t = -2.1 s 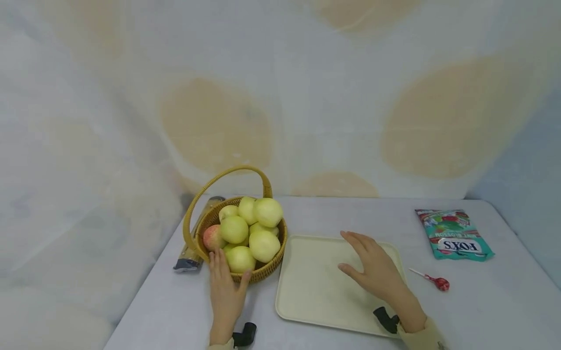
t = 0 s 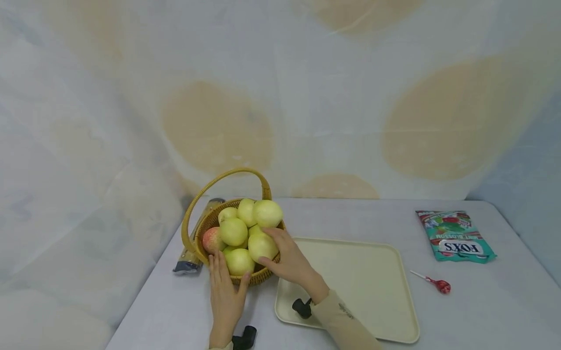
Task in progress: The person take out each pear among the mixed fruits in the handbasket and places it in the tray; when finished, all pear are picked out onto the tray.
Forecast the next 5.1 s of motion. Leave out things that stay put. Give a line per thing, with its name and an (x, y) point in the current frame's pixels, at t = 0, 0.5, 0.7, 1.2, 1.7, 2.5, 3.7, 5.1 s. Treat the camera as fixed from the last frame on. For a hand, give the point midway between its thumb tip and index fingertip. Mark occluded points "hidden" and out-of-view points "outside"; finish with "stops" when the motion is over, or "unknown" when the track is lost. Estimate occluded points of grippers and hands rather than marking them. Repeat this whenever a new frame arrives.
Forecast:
yellow-green pear: (263, 248) (261, 247) (261, 247) (261, 247) (261, 246) (266, 248) (295, 239) (301, 239)
right hand: (261, 244) (252, 245) (251, 246) (251, 246) (254, 243) (261, 244) (295, 234) (300, 231)

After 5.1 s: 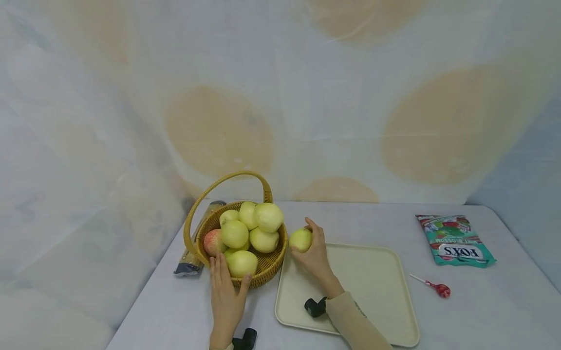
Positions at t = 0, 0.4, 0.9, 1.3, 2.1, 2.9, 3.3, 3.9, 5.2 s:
right hand: (301, 234) (299, 237) (297, 230) (296, 223) (283, 216) (278, 214) (273, 213) (269, 210) (267, 212)

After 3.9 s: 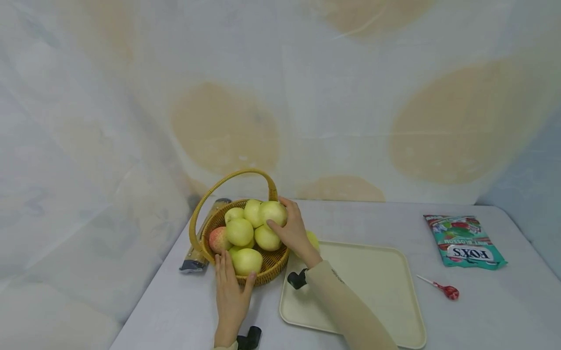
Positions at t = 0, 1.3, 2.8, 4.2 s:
yellow-green pear: (273, 215) (275, 213) (306, 208) (328, 224)
right hand: (274, 208) (273, 210) (303, 205) (325, 218)

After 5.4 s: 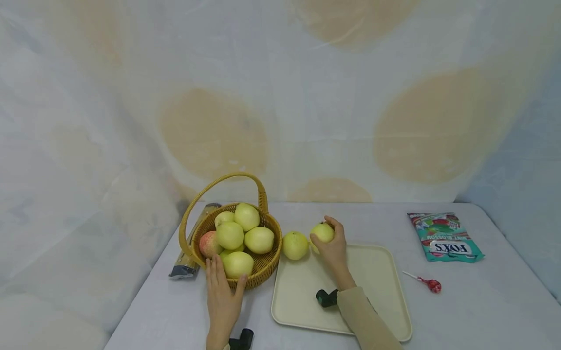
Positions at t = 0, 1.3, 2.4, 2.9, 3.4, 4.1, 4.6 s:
yellow-green pear: (323, 236) (323, 248) stops
right hand: (320, 227) (330, 223) (292, 216) (262, 231) (248, 237) (229, 251) (227, 259)

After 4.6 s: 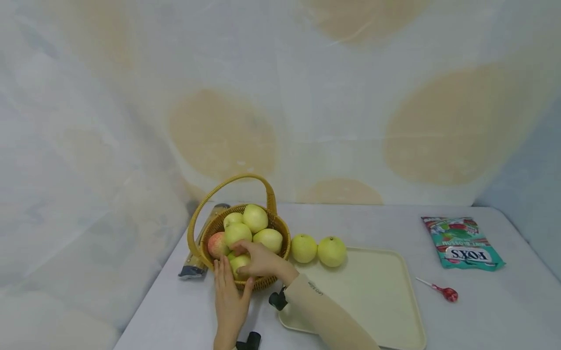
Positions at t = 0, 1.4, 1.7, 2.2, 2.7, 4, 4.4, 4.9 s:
yellow-green pear: (244, 267) (264, 245) (281, 234) (326, 221) (353, 224) (363, 246) (362, 251) (362, 255)
right hand: (235, 260) (261, 237) (280, 225) (329, 212) (359, 216) (365, 237) (365, 242) (369, 234)

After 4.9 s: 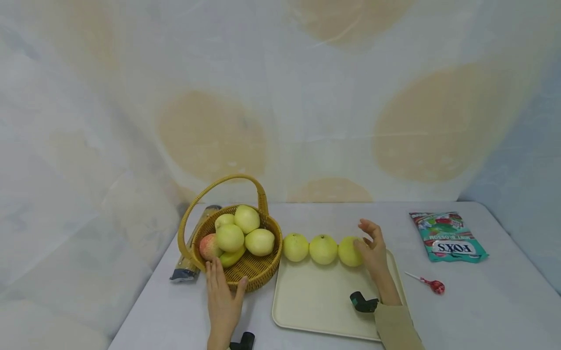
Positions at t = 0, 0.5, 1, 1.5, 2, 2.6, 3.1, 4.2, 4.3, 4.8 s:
yellow-green pear: (259, 242) (259, 242) (259, 242) (259, 242) (259, 242) (259, 242) (258, 243) (253, 253) (253, 255) (249, 259)
right hand: (360, 231) (348, 224) (332, 225) (294, 228) (270, 226) (263, 224) (256, 225) (246, 240) (245, 243) (241, 254)

